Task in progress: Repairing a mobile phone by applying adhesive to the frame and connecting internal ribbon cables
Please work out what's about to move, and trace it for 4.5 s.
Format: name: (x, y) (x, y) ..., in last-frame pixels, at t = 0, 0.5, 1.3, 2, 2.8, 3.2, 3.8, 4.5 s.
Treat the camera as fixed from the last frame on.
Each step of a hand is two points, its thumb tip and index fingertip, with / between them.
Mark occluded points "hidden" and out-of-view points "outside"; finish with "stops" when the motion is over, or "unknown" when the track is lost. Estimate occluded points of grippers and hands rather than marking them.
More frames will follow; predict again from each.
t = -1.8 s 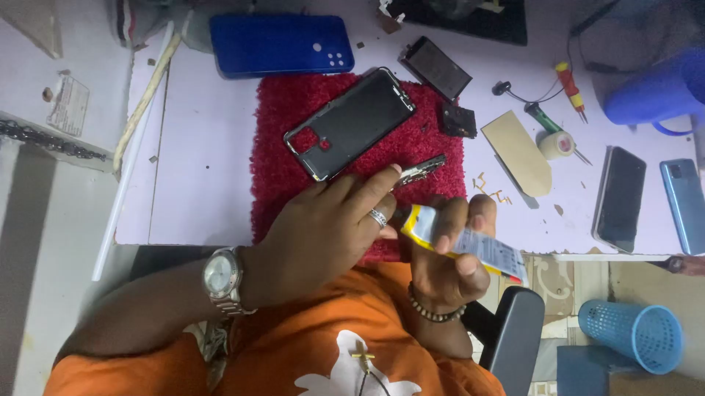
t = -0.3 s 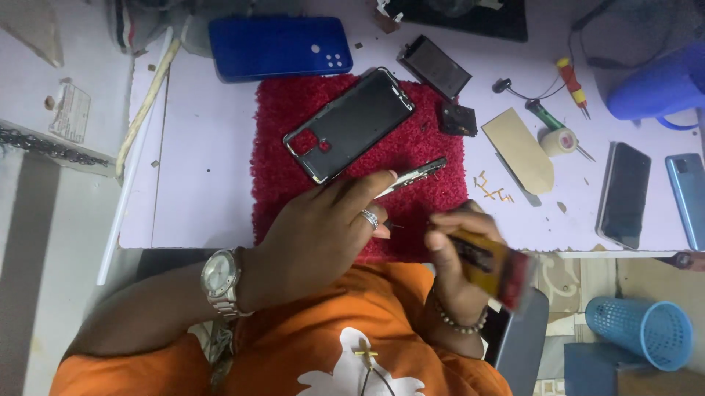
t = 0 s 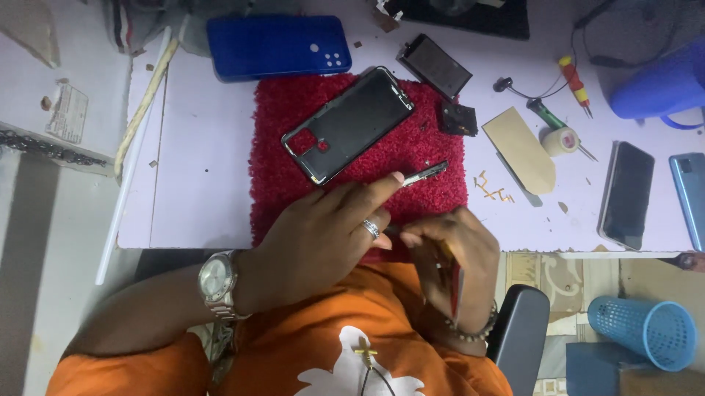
black smartphone without back cover: (399, 185) (386, 187) (388, 199) (386, 206) stops
yellow T-7000 glue tube: (454, 275) (554, 237) (530, 233) (507, 221) (491, 225) (494, 228) (491, 229) (510, 228)
small black glue cap: (391, 231) (406, 188) hidden hidden hidden hidden hidden hidden
left hand: (389, 237)/(379, 219) (349, 216)/(374, 178) (366, 222)/(383, 188) (365, 228)/(383, 193) stops
right hand: (407, 230)/(410, 238) (531, 220)/(518, 201) (506, 213)/(475, 201) (483, 204)/(457, 197) (464, 202)/(443, 190) (468, 206)/(448, 194) (466, 209)/(446, 194) (486, 204)/(466, 189)

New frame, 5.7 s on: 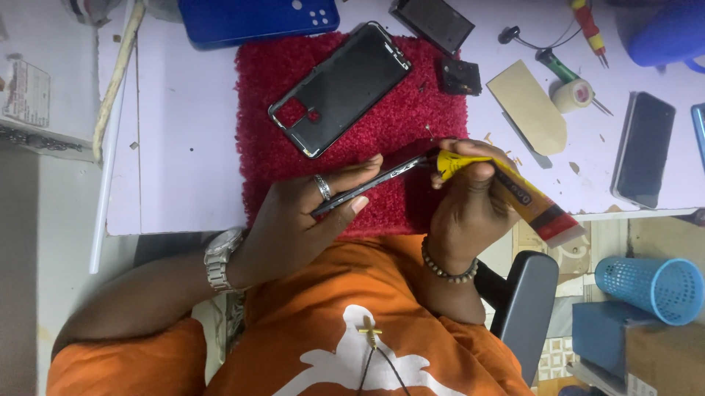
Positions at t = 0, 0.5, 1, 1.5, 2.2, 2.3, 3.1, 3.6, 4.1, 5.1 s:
yellow T-7000 glue tube: (510, 189) (513, 190) (514, 192) (526, 191) (520, 188) (521, 188) (498, 207) (496, 204) (531, 198) (554, 169)
right hand: (488, 162)/(461, 151) (488, 163)/(463, 150) (489, 167)/(470, 155) (507, 169)/(484, 149) (492, 163)/(471, 150) (492, 163)/(472, 151) (470, 187)/(449, 168) (465, 183)/(447, 165) (504, 180)/(483, 167) (504, 174)/(535, 165)

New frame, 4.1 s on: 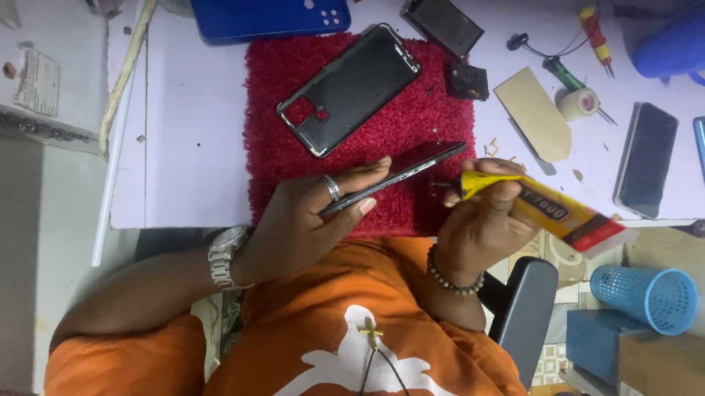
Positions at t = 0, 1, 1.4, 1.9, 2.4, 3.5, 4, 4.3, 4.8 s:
black smartphone without back cover: (393, 178) (395, 177) (395, 177) (384, 170) (332, 136) (394, 169) stops
yellow T-7000 glue tube: (538, 204) (561, 175) (532, 185) (522, 128) (559, 139) (586, 146) stops
thin orange ribbon cable: (490, 146) (490, 146) (490, 146) (490, 146) (490, 146) (490, 146) (503, 141) (485, 158) (422, 200)
left hand: (368, 204)/(389, 166) (367, 203)/(387, 163) (369, 203)/(389, 163) (357, 194)/(377, 154) (297, 173)/(293, 135) (364, 233)/(378, 206) (379, 259)/(380, 204) (393, 271)/(403, 200) (431, 216)/(440, 209)
right hand: (513, 184)/(491, 171) (514, 179)/(543, 171) (480, 175)/(515, 174) (521, 134)/(538, 124) (572, 145)/(564, 148) (513, 163)/(516, 154) (519, 150)/(518, 159) (506, 171)/(499, 176) (444, 208)/(437, 210)

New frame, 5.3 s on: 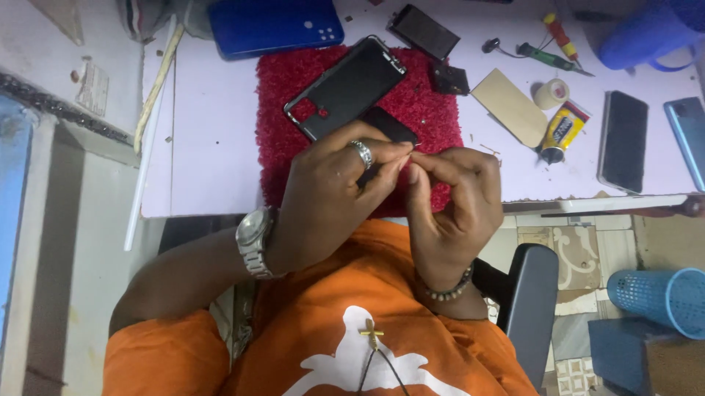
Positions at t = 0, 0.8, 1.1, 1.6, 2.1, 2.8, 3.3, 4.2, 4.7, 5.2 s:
thin orange ribbon cable: (409, 155) (409, 159) (411, 157) (411, 156) (411, 158) (411, 159) (413, 159) (414, 159) (414, 160) (388, 143)
left hand: (404, 158)/(407, 147) (399, 166)/(416, 149) (402, 166)/(416, 151) (399, 166)/(411, 147) (399, 167)/(411, 150) (404, 171)/(409, 153) (403, 172)/(412, 154) (401, 170)/(408, 155) (399, 175)/(408, 154) (376, 142)/(386, 140)
right hand: (416, 159)/(417, 154) (419, 165)/(417, 162) (418, 164)/(417, 160) (414, 160)/(415, 158) (414, 161)/(416, 157) (413, 163)/(416, 160) (415, 164)/(417, 159) (413, 163)/(415, 159) (414, 166)/(416, 165) (401, 156)/(399, 140)

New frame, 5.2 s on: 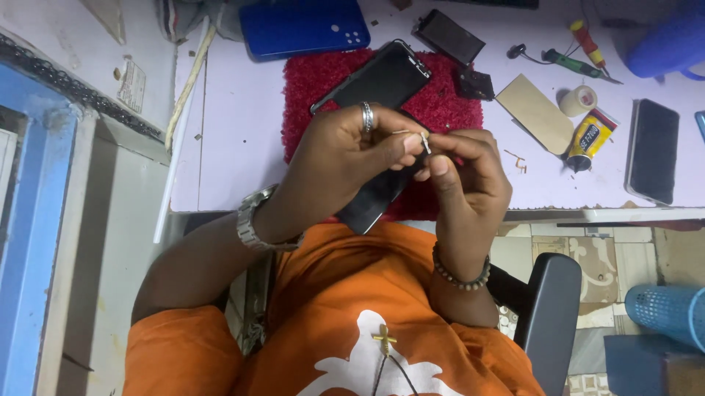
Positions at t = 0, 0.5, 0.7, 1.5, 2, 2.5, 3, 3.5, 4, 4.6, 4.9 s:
right hand: (437, 156)/(434, 140) (430, 150)/(431, 157) (432, 154)/(435, 147) (431, 140)/(432, 143) (426, 135)/(433, 134) (425, 134)/(430, 134) (423, 132)/(430, 132) (426, 136)/(432, 139) (429, 137)/(432, 139) stops

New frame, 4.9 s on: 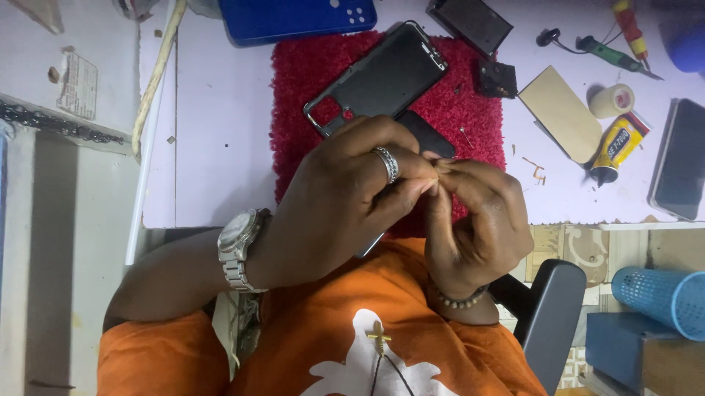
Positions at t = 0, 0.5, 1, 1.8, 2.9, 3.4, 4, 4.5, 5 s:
thin orange ribbon cable: (438, 176) (438, 177) (437, 178) (435, 180) (433, 186) (427, 184) (443, 182) (461, 171) (438, 175)
tiny white adhesive backing strip: hidden hidden hidden hidden hidden hidden (429, 188) (398, 174) hidden
left hand: (429, 179)/(428, 174) (429, 175)/(423, 176) (428, 181)/(429, 176) (423, 180)/(423, 181) (425, 187)/(421, 187) (424, 184)/(417, 181) (417, 189)/(416, 185) (374, 178)/(374, 173) (293, 68)/(311, 30)
right hand: (439, 179)/(442, 175) (438, 179)/(440, 177) (434, 178)/(438, 178) (435, 185)/(438, 181) (438, 188)/(437, 186) (431, 182)/(433, 181) (463, 178)/(464, 180) (490, 170)/(486, 173) (467, 170)/(464, 173)

